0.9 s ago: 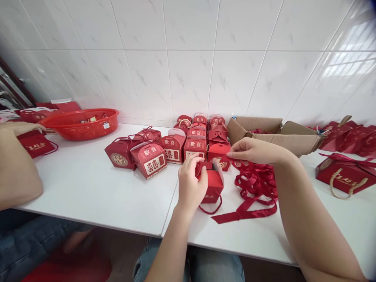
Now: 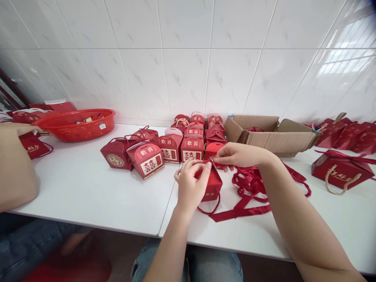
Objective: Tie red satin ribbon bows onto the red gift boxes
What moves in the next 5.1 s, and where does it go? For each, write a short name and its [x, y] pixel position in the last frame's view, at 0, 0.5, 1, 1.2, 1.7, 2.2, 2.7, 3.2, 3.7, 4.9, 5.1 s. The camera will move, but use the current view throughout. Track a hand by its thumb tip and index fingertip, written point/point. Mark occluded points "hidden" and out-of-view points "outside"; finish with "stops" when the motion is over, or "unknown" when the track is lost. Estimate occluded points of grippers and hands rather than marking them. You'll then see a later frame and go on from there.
red gift box with red cord handle: [210, 183] [210, 184] [206, 184] [205, 184] [206, 185] [208, 185] [209, 189] [210, 190] [212, 194] stops
red satin ribbon: [240, 171] [235, 173] [205, 162] [198, 160] [204, 168] [232, 160] [213, 179] [214, 179] [215, 184] stops
left hand: [209, 165]/[210, 171] [205, 168]/[208, 169] [197, 162]/[197, 163] [171, 157]/[171, 157] [197, 177]/[200, 178] [200, 169]/[199, 167] [186, 168]/[184, 163] [188, 169]/[185, 164] [192, 172]/[187, 164] [193, 172]/[189, 165] [195, 171]/[191, 165]
right hand: [215, 163]/[227, 170] [211, 165]/[222, 170] [211, 178]/[197, 153] [219, 180]/[205, 159] [210, 173]/[198, 165] [249, 128]/[247, 138] [201, 164]/[210, 169] [198, 168]/[208, 172] [196, 170]/[204, 175] [200, 168]/[193, 172] [198, 168]/[195, 171]

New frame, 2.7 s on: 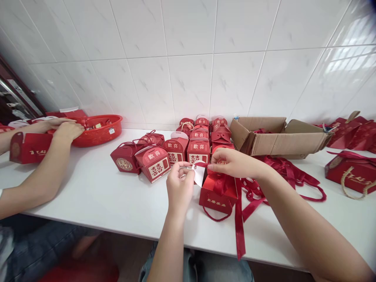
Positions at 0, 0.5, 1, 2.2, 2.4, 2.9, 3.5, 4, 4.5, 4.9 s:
red gift box with red cord handle: [217, 193] [219, 193] [222, 197] [222, 198] [222, 198] [222, 199] [224, 195] [225, 191] [223, 190] [225, 188]
red satin ribbon: [222, 182] [223, 182] [223, 187] [222, 187] [222, 187] [224, 188] [221, 175] [248, 158] [226, 166] [229, 164]
left hand: [193, 171]/[191, 166] [196, 172]/[193, 167] [200, 175]/[195, 167] [201, 175]/[197, 168] [203, 174]/[198, 168] [198, 170]/[197, 177] [181, 164]/[179, 164] [225, 95]/[224, 109] [181, 88]/[181, 87] [203, 95]/[203, 108]
right hand: [209, 167]/[218, 172] [207, 171]/[216, 175] [204, 173]/[213, 178] [208, 171]/[201, 176] [207, 171]/[203, 174] [204, 174]/[204, 175] [238, 161]/[224, 159] [251, 187]/[229, 166] [250, 163]/[241, 165] [247, 150]/[243, 153]

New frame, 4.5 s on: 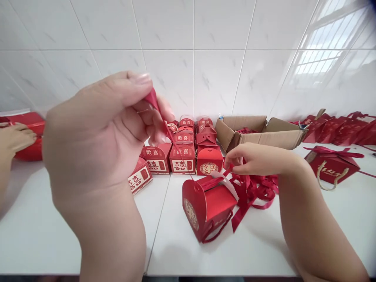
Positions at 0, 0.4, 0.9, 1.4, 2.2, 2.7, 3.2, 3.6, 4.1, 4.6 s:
red gift box with red cord handle: [209, 207] [212, 204] [210, 206] [209, 204] [210, 206] [208, 207] [204, 209] [203, 214] [204, 216] [194, 204]
red satin ribbon: [210, 183] [214, 178] [210, 180] [210, 181] [212, 184] [210, 184] [206, 186] [207, 191] [206, 191] [195, 181]
left hand: [140, 86]/[138, 83] [172, 96]/[173, 115] [168, 84]/[161, 94] [183, 90]/[176, 102] [181, 94]/[176, 104] [181, 109]/[179, 103] [183, 108]/[184, 101] [185, 106]/[186, 100] [179, 98]/[184, 90] [166, 90]/[168, 83]
right hand: [237, 170]/[229, 173] [233, 156]/[229, 159] [234, 127]/[224, 120] [232, 165]/[235, 163] [236, 172]/[242, 174] [265, 125]/[248, 127] [253, 136]/[240, 123] [265, 103]/[247, 113] [243, 94]/[235, 102] [253, 89]/[244, 95]

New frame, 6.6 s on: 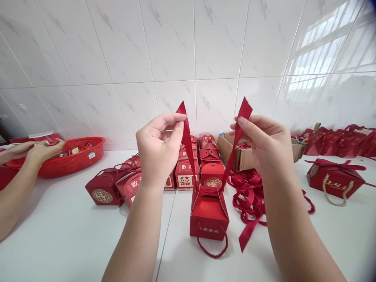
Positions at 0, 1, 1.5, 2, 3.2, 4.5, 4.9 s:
red satin ribbon: [209, 191] [210, 191] [207, 192] [212, 139] [210, 153] [211, 146] [207, 144]
left hand: [184, 123]/[186, 118] [189, 125]/[189, 116] [194, 125]/[184, 112] [211, 140]/[197, 123] [215, 143]/[214, 155] [211, 150]/[212, 146] [199, 143]/[199, 143]
right hand: [240, 120]/[237, 122] [240, 118]/[236, 121] [238, 118]/[235, 121] [216, 140]/[208, 143] [219, 156]/[219, 168] [217, 144]/[224, 159] [226, 136]/[229, 153]

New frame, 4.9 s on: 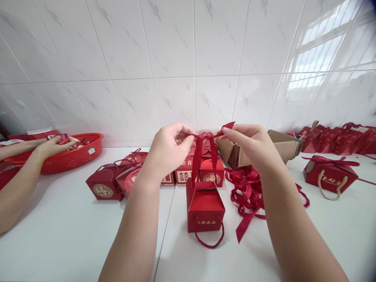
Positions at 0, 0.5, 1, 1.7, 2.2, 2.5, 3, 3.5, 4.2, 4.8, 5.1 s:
red satin ribbon: [206, 139] [203, 156] [204, 195] [203, 192] [203, 193] [204, 191] [214, 183] [214, 176] [208, 184] [202, 188] [205, 180]
left hand: [197, 137]/[197, 138] [174, 147]/[173, 147] [135, 219]/[136, 218] [135, 216]/[133, 205] [191, 183]/[187, 201] [196, 189]/[190, 195] [205, 193]/[201, 183] [227, 175]/[216, 167] [208, 191]/[198, 195] [204, 188]/[191, 204] [222, 170]/[217, 181]
right hand: [223, 130]/[226, 147] [239, 152]/[235, 161] [267, 205]/[279, 220] [265, 185]/[264, 182] [215, 182]/[228, 206] [222, 186]/[231, 202] [227, 177]/[225, 182] [225, 179]/[220, 174] [222, 180]/[222, 187] [212, 186]/[213, 195] [210, 196]/[213, 204]

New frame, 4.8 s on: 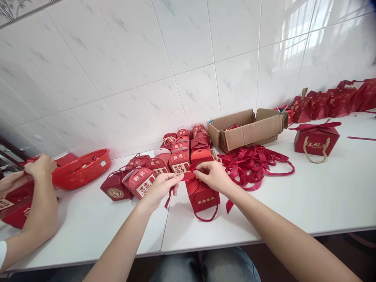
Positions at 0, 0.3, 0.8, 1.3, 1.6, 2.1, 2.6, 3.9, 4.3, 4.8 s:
red gift box with red cord handle: [203, 192] [201, 194] [200, 193] [200, 193] [200, 193] [200, 193] [200, 193] [200, 193] [202, 200] [203, 201]
red satin ribbon: [190, 176] [190, 169] [197, 166] [197, 169] [196, 173] [199, 172] [196, 169] [199, 172] [207, 182] [208, 188]
left hand: [185, 175]/[176, 190] [193, 157]/[192, 167] [191, 165]/[191, 172] [190, 171]/[192, 173] [193, 176]/[194, 174] [192, 176]/[193, 175] [191, 174]/[192, 171] [192, 179]/[193, 179] [191, 184]/[192, 184] [192, 184]/[192, 184]
right hand: [194, 173]/[196, 179] [191, 181]/[195, 187] [192, 173]/[199, 182] [192, 174]/[193, 165] [193, 173]/[191, 173] [191, 178]/[191, 177] [191, 175]/[190, 171] [200, 162]/[196, 165] [199, 170]/[190, 168] [210, 189]/[205, 186]

